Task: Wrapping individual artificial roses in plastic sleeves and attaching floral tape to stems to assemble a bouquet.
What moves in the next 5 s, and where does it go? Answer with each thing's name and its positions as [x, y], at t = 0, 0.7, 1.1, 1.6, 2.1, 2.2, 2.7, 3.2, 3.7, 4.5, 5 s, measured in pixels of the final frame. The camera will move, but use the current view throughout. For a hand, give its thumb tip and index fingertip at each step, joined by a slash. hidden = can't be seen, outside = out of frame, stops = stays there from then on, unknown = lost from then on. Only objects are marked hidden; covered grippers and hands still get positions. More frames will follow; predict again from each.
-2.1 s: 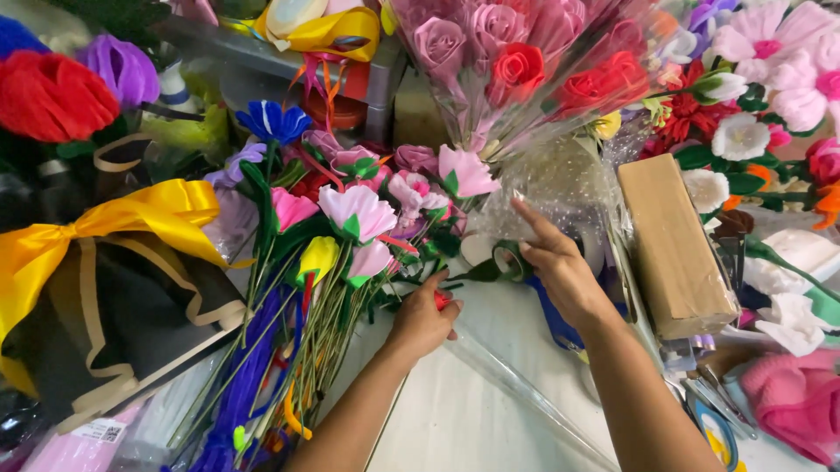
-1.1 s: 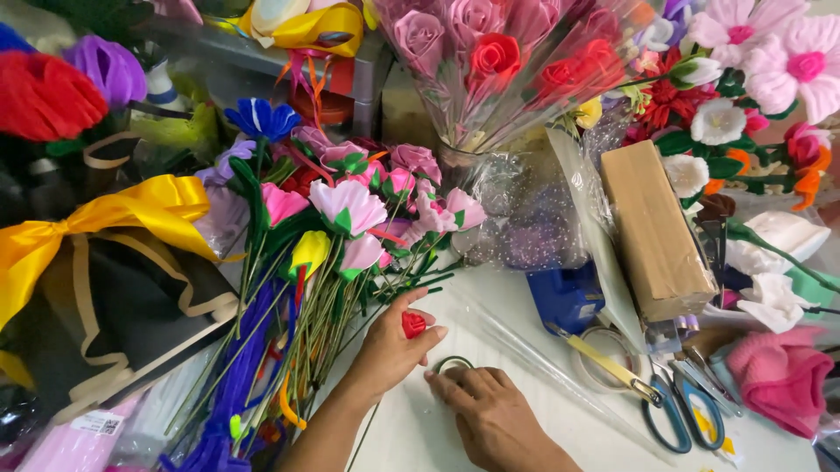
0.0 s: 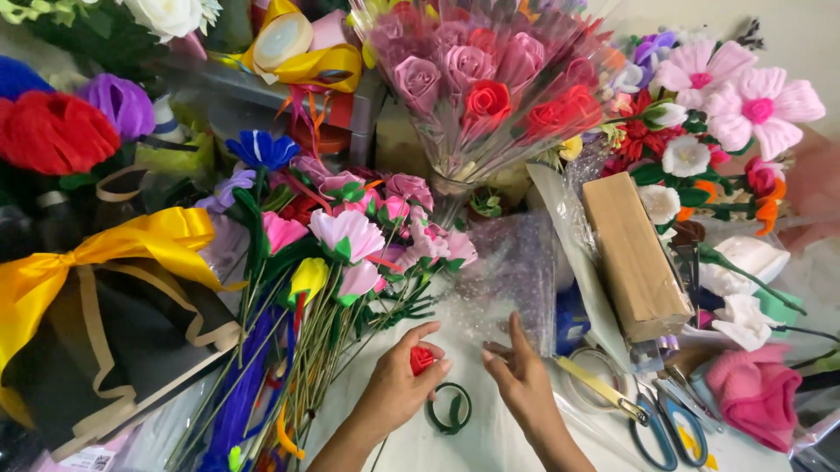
red artificial rose on wire stem: [421, 359] [450, 354] [457, 364] [448, 358] [439, 352] [418, 342] [413, 345] [410, 351] [436, 331] [410, 447] [360, 408]
small green leaf sprig: hidden hidden hidden hidden hidden hidden [529, 431] [517, 445] [517, 445] [517, 445] hidden
left hand: [444, 360]/[440, 326] [473, 362]/[460, 319] [478, 371]/[480, 347] [490, 414]/[503, 399] [442, 351]/[444, 342] [422, 341]/[421, 334] [417, 351]/[416, 331] [423, 351]/[419, 306] [468, 325]/[464, 282] [443, 471]/[451, 447] [390, 425]/[406, 415]
right hand: [487, 349]/[518, 309] [493, 233]/[491, 209] [498, 212]/[500, 193] [476, 204]/[491, 185] [496, 187]/[502, 176] [500, 189]/[505, 180] [543, 434]/[539, 434] [563, 445]/[554, 432] [439, 452]/[408, 441] outside [473, 432]/[471, 419]

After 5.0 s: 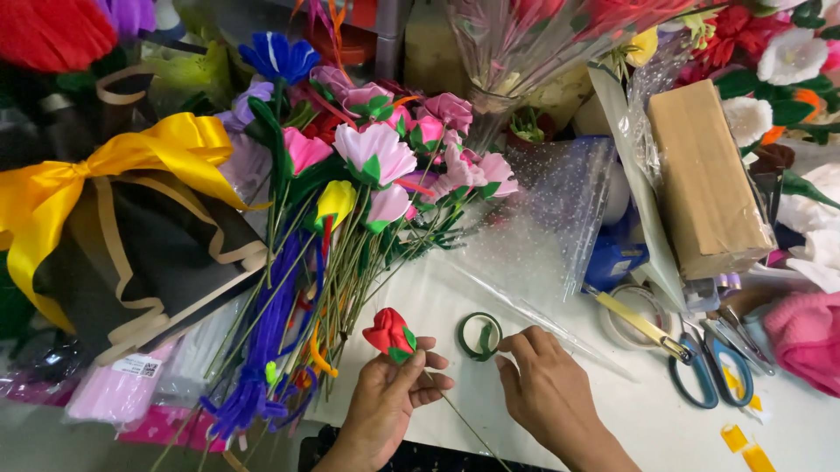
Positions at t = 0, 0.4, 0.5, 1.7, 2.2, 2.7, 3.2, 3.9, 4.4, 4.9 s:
red artificial rose on wire stem: [390, 334] [438, 316] [442, 313] [424, 302] [419, 302] [416, 298] [426, 300] [435, 306] [409, 307] [409, 303]
green floral tape roll: [479, 336] [480, 337] [482, 333] [491, 326] [502, 332] [497, 343] [485, 346] [488, 350] [479, 354] hidden
strip of green floral tape: hidden hidden hidden hidden hidden hidden hidden hidden [452, 334] [468, 340]
left hand: [419, 352]/[435, 343] [467, 353]/[464, 335] [474, 355]/[469, 337] [462, 336]/[456, 319] [462, 337]/[457, 328] [460, 336]/[456, 320] [469, 338]/[464, 316] [485, 345]/[475, 321] [458, 343]/[451, 322] [456, 340]/[452, 334]
right hand: [503, 362]/[501, 350] [511, 359]/[497, 341] [506, 356]/[497, 342] [509, 355]/[500, 341] [514, 363]/[509, 350] [497, 367]/[504, 365] [490, 354]/[487, 343] [499, 330]/[488, 327] [480, 370]/[470, 341] [477, 349]/[456, 318]

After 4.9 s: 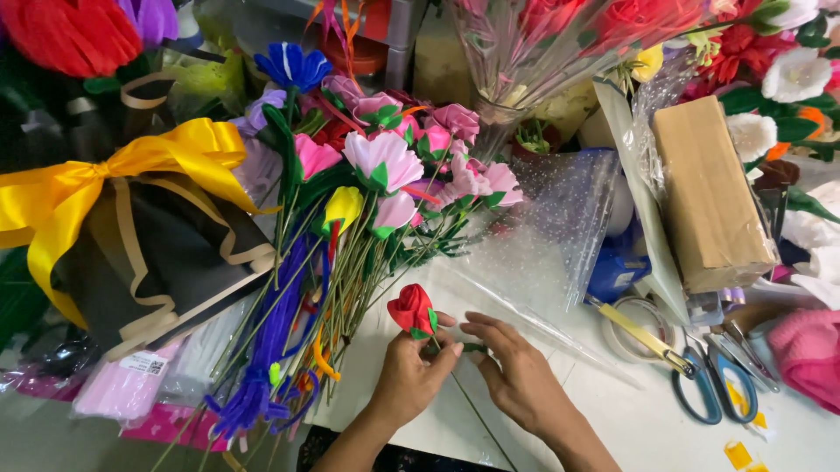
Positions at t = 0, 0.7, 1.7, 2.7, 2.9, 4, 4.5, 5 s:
red artificial rose on wire stem: [412, 309] [422, 306] [458, 245] [488, 256] [507, 234] [487, 291] [483, 290] [474, 297]
strip of green floral tape: [470, 347] [472, 335] [472, 300] hidden hidden [476, 327] [472, 327] [469, 333]
left hand: [458, 347]/[454, 342] [448, 340]/[456, 329] [472, 288]/[475, 292] [504, 298]/[508, 307] [505, 277]/[505, 279] [452, 324]/[463, 313] [452, 323]/[459, 317] [457, 339]/[453, 335]
right hand: [478, 357]/[458, 325] [471, 341]/[472, 345] [476, 303]/[474, 303] [514, 308]/[512, 316] [512, 296]/[511, 304] [487, 340]/[483, 328] [487, 343]/[481, 327] [482, 346]/[480, 337]

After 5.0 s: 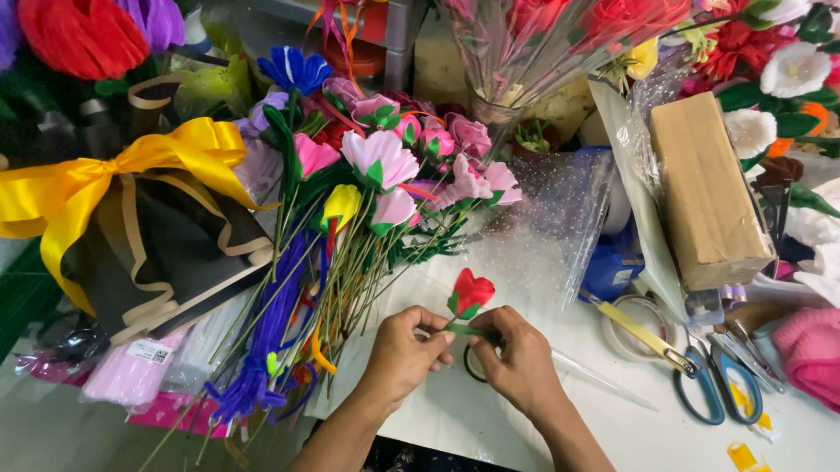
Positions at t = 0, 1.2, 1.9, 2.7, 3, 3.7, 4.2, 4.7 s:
red artificial rose on wire stem: [470, 294] [460, 287] [475, 303] [469, 295] [473, 290] [489, 289] [490, 290] [489, 277]
strip of green floral tape: [465, 329] [458, 325] [466, 332] [469, 327] [471, 322] [477, 319] [484, 325] [486, 313]
left hand: [453, 335]/[449, 331] [440, 323]/[446, 325] [461, 340]/[458, 336] [459, 330]/[455, 325] [463, 330]/[463, 320] [466, 320]/[463, 311] [479, 331]/[480, 333] [469, 315]/[475, 319]
right hand: [477, 342]/[476, 333] [475, 330]/[478, 340] [480, 330]/[488, 342] [483, 331]/[482, 337] [484, 326]/[484, 332] [489, 325]/[489, 330] [497, 328]/[495, 333] [497, 320]/[497, 326]

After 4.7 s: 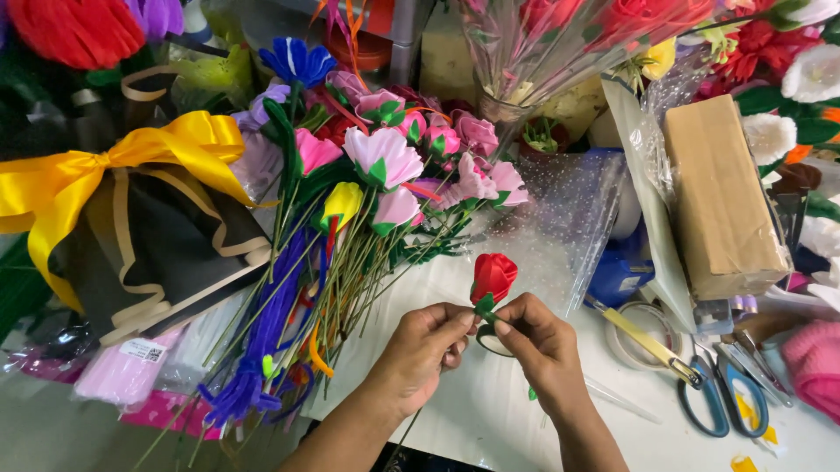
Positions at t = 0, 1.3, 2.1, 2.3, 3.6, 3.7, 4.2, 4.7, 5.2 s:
red artificial rose on wire stem: [492, 279] [517, 266] [523, 261] [523, 257] [515, 231] [519, 231] [529, 228] [525, 226] [541, 229]
strip of green floral tape: [488, 316] [502, 308] [508, 301] [507, 298] [502, 282] [503, 280] [506, 276] [508, 282] hidden
left hand: [471, 317]/[476, 322] [491, 311]/[503, 324] [488, 306]/[505, 310] [492, 307]/[503, 309] [490, 287]/[504, 280] [493, 290]/[504, 281] [495, 279]/[505, 301] [511, 295]/[501, 299] [508, 298]/[518, 305]
right hand: [499, 324]/[499, 330] [509, 317]/[509, 321] [519, 314]/[518, 314] [516, 312]/[516, 315] [510, 292]/[508, 297] [509, 291]/[507, 296] [512, 288]/[511, 293] [518, 286]/[520, 290] [524, 287]/[524, 291]

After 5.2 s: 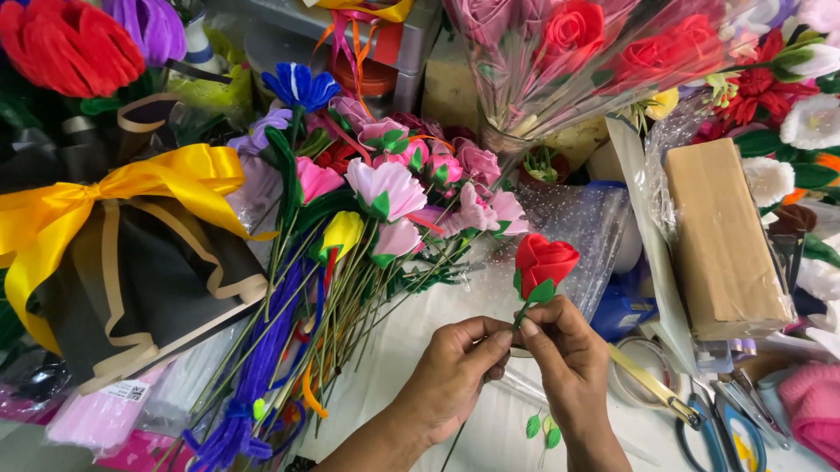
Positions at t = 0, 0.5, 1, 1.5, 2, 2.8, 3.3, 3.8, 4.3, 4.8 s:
red artificial rose on wire stem: [543, 265] [552, 266] [542, 259] [545, 252] [550, 247] [548, 236] [541, 230] [535, 228] [543, 218] [546, 217]
left hand: [509, 334]/[519, 342] [510, 342]/[521, 357] [510, 343]/[511, 347] [508, 342]/[516, 352] [507, 343]/[515, 353] [497, 340]/[515, 358] [501, 344]/[501, 349] [497, 341]/[495, 351] [491, 338]/[505, 358] [487, 341]/[505, 362]
right hand: [526, 324]/[525, 328] [523, 321]/[524, 330] [512, 318]/[511, 329] [516, 314]/[516, 334] [516, 313]/[513, 330] [515, 312]/[516, 332] [505, 314]/[505, 330] stops

